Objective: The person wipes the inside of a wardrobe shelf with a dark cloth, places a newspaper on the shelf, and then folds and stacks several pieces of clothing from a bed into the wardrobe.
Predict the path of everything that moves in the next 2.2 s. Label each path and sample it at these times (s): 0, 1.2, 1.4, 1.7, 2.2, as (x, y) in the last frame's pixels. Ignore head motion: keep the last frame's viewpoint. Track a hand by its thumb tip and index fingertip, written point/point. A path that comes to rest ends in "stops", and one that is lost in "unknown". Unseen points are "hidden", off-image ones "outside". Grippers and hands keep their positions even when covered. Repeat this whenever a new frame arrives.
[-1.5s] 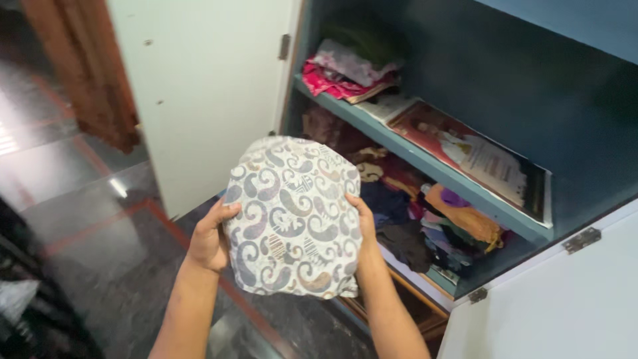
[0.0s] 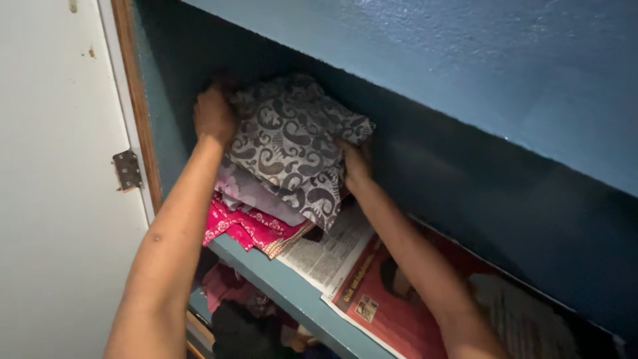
folded grey and white paisley garment: (289, 145) (308, 175) (316, 179) (307, 175) (318, 190)
left hand: (228, 104)/(229, 78) (317, 170)/(280, 126) (321, 178)/(288, 132) (303, 179)/(271, 125) (218, 220)/(201, 188)
right hand: (335, 143)/(355, 130) (302, 132)/(302, 116) (300, 126)/(303, 110) (311, 124)/(313, 117) (212, 203)/(194, 166)

